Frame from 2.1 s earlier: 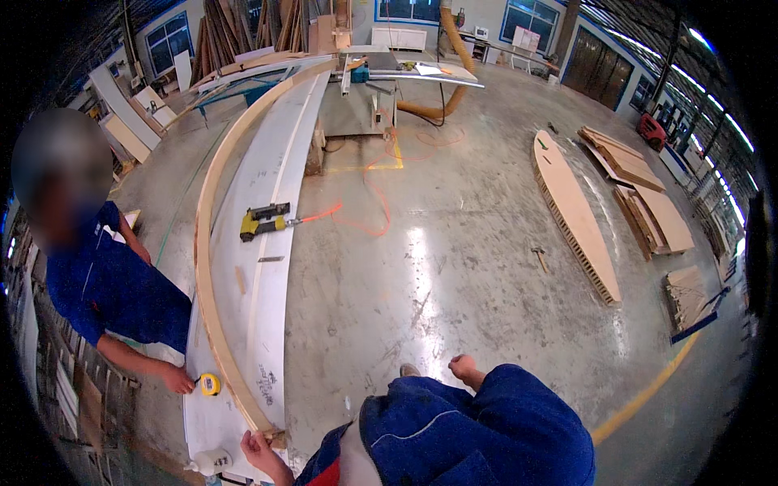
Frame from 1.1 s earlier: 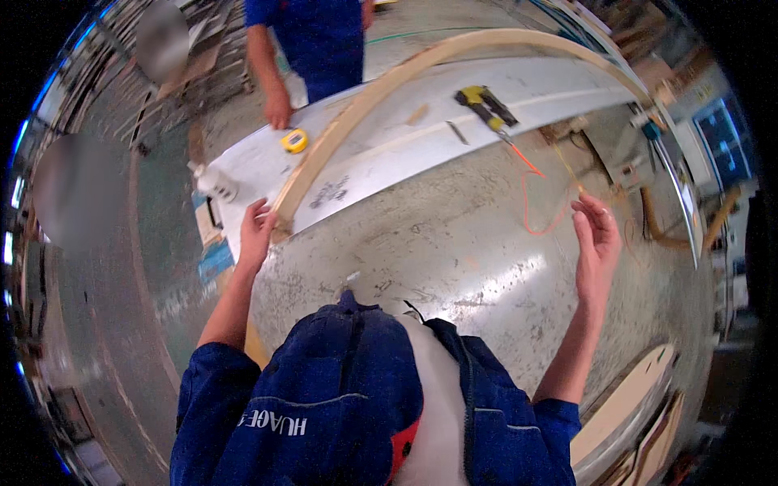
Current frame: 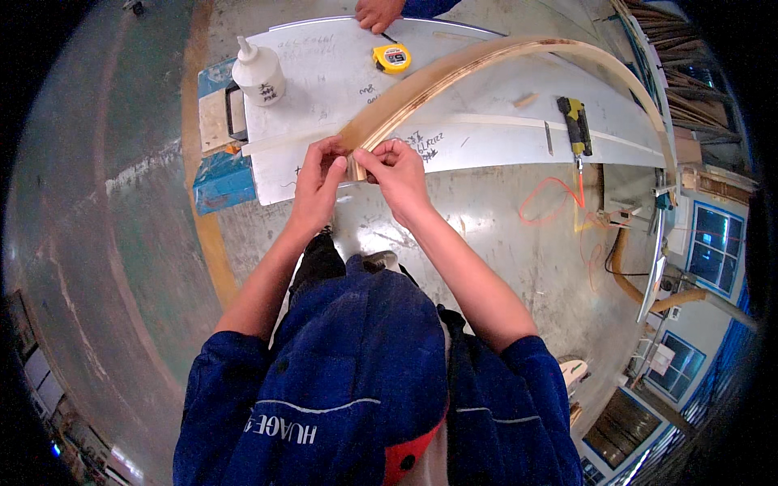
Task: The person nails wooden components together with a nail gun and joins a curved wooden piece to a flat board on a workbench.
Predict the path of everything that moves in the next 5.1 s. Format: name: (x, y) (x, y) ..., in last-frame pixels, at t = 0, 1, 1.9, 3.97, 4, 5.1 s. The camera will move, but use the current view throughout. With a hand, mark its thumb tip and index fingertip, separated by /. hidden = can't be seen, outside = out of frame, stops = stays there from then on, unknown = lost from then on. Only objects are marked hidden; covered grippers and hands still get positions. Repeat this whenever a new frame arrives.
long curved wooden arch: (553, 45) (539, 35) (462, 65) (665, 141) (665, 141) (587, 58)
thin dark metal blade: (548, 137) (548, 137) (548, 137) (549, 164) (549, 173) (332, 189)
left hand: (342, 160)/(339, 140) (341, 152)/(339, 132) (356, 154)/(347, 123) (533, 166)/(534, 160) (532, 171)/(532, 165) (327, 188)/(325, 176)
right hand: (358, 151)/(370, 155) (363, 159)/(373, 159) (379, 170)/(378, 159) (499, 275)/(497, 272) (507, 261)/(504, 257) (410, 95)/(397, 90)

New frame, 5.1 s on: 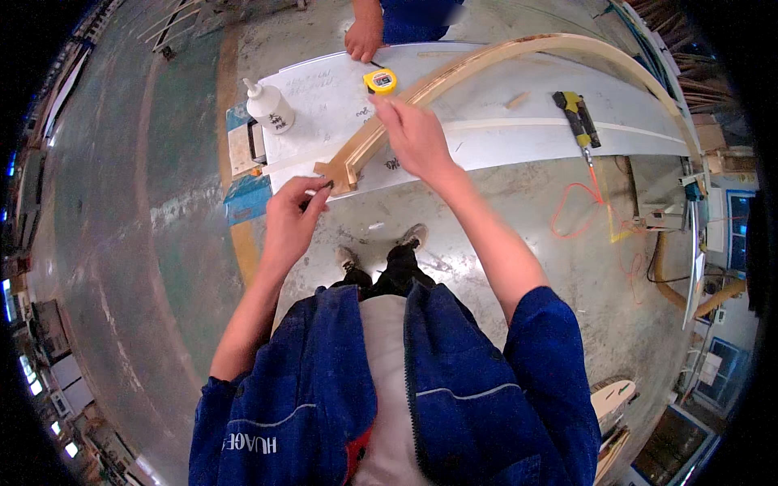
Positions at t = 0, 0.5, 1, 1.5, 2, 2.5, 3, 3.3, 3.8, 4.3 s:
long curved wooden arch: (553, 41) (467, 68) (441, 81) (445, 83) (442, 80) (436, 88) (431, 88) (434, 89) (427, 93) (436, 92)
thin dark metal blade: (323, 188) (350, 163) hidden hidden hidden (352, 157) (352, 158) (352, 159) hidden hidden
left hand: (326, 193)/(326, 184) (338, 177)/(340, 172) (339, 181)/(340, 176) (338, 188)/(338, 183) (334, 177)/(337, 171) (338, 173)/(338, 168) (344, 181)/(343, 179) (340, 176)/(340, 173) (348, 180)/(346, 179) (343, 186)/(346, 181)
right hand: (380, 107)/(375, 106) (344, 102)/(352, 89) (346, 105)/(352, 89) (346, 105)/(353, 89) stops

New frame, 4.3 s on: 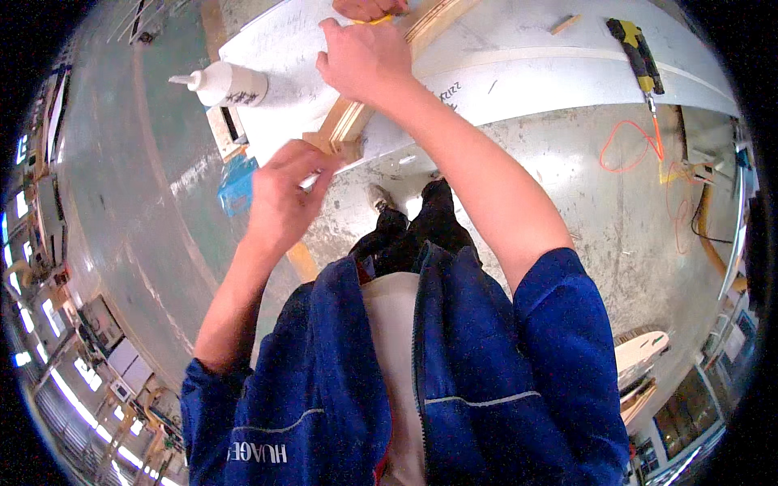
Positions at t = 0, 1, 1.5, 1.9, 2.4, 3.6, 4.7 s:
long curved wooden arch: (447, 11) (437, 17) (440, 10) outside outside (439, 12) outside
thin dark metal blade: hidden hidden (306, 131) (262, 132) (279, 157) hidden hidden
left hand: (332, 165)/(334, 159) (330, 159)/(330, 156) (322, 131)/(323, 124) (276, 127)/(275, 120) (303, 148)/(303, 139) (329, 157)/(329, 152) (357, 210)/(352, 209)
right hand: (322, 49)/(332, 31) (322, 49)/(334, 34) (323, 46)/(328, 29) (323, 101)/(317, 59) (342, 124)/(328, 99) (351, 98)/(327, 62) (335, 129)/(325, 92)

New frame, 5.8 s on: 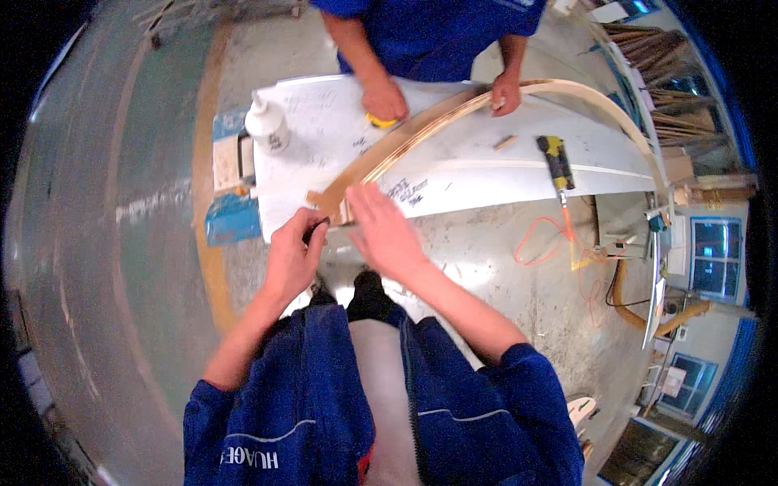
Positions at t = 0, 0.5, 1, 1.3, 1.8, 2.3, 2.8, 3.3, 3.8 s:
long curved wooden arch: (547, 86) (567, 98) (572, 101) (575, 98) (578, 91) (564, 97) (593, 127) (591, 127) (574, 108)
thin dark metal blade: (331, 226) (322, 237) (313, 247) (281, 212) (273, 176) stops
left hand: (324, 228)/(321, 223) (347, 219)/(350, 215) (312, 246)/(316, 237) (278, 219)/(280, 205) (328, 191)/(329, 176) (355, 194)/(353, 189) (345, 222)/(329, 178) (350, 202)/(340, 187) (348, 185)/(348, 187)
right hand: (353, 231)/(350, 192) (383, 261)/(385, 238) (349, 200)/(354, 198) (344, 194)/(355, 201) (352, 191)/(360, 199) (419, 297)/(420, 292) (423, 380)/(422, 383) (439, 366)/(438, 364) (440, 368)/(438, 367)

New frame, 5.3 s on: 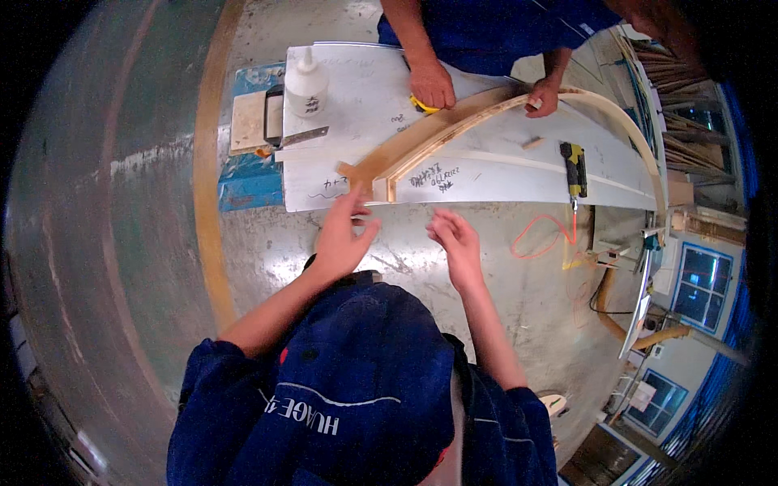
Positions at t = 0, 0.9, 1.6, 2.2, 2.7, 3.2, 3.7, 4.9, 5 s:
long curved wooden arch: (565, 94) (599, 93) (617, 136) (609, 122) (609, 122) (602, 117) (595, 114) (522, 105) (516, 102)
small flat wooden strip: (534, 142) (534, 142) (534, 142) (534, 142) (534, 142) (534, 142) (534, 142) (513, 221) (509, 221)
left hand: (377, 223)/(360, 184) (376, 199)/(358, 155) (392, 164)/(394, 116) (298, 304)/(280, 287) (273, 212)/(265, 204) (433, 153)/(437, 131) (410, 155)/(406, 138) (367, 234)/(358, 205) (374, 227)/(364, 197)
right hand: (438, 222)/(436, 213) (389, 191)/(388, 196) (593, 312)/(596, 301) (658, 381)/(676, 374) (671, 352)/(692, 341) (516, 285)/(519, 272) (529, 259)/(531, 248) (508, 222)/(511, 205) (505, 221)/(506, 205)

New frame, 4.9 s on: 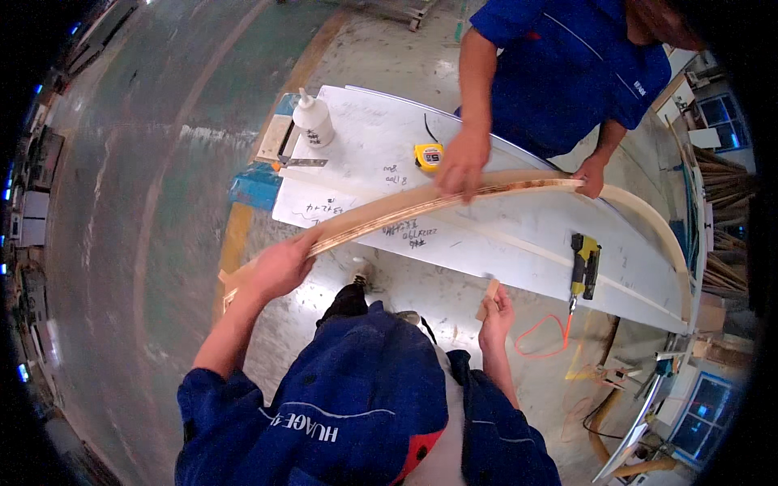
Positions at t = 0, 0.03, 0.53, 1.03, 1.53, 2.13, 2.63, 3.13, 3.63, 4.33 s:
long curved wooden arch: (535, 181) (531, 178) (563, 177) stops
thin dark metal blade: (306, 162) (306, 162) (311, 163) (288, 144) hidden hidden hidden hidden hidden hidden
small flat wooden strip: (487, 299) (482, 297) (486, 311) (479, 306) (522, 342) (583, 430) (609, 439) (636, 407) (641, 376) (654, 349)
white glue bottle: (312, 122) (312, 122) (312, 122) (312, 122) (315, 122) (558, 330) (602, 321) (632, 267) stops
yellow and black nail gun: (585, 265) (585, 265) (585, 265) (585, 265) (585, 265) (585, 265) (585, 265) (585, 265) (585, 265) (578, 250)
left hand: (320, 258)/(323, 232) (328, 255)/(331, 227) (303, 169)/(301, 159) (282, 160)/(282, 146) (318, 118)/(294, 102) (542, 313)/(541, 285) (594, 321)/(596, 291) (623, 273)/(625, 250) (571, 308)/(568, 298) (572, 260)/(558, 254)
right hand: (486, 299)/(496, 284) (482, 297)/(490, 281) (489, 314)/(490, 296) (482, 309)/(483, 290) (505, 335)/(508, 315) (561, 409)/(569, 391) (586, 427)/(592, 410) (615, 404)/(615, 394) (626, 368)/(624, 357) (637, 343)/(634, 335)

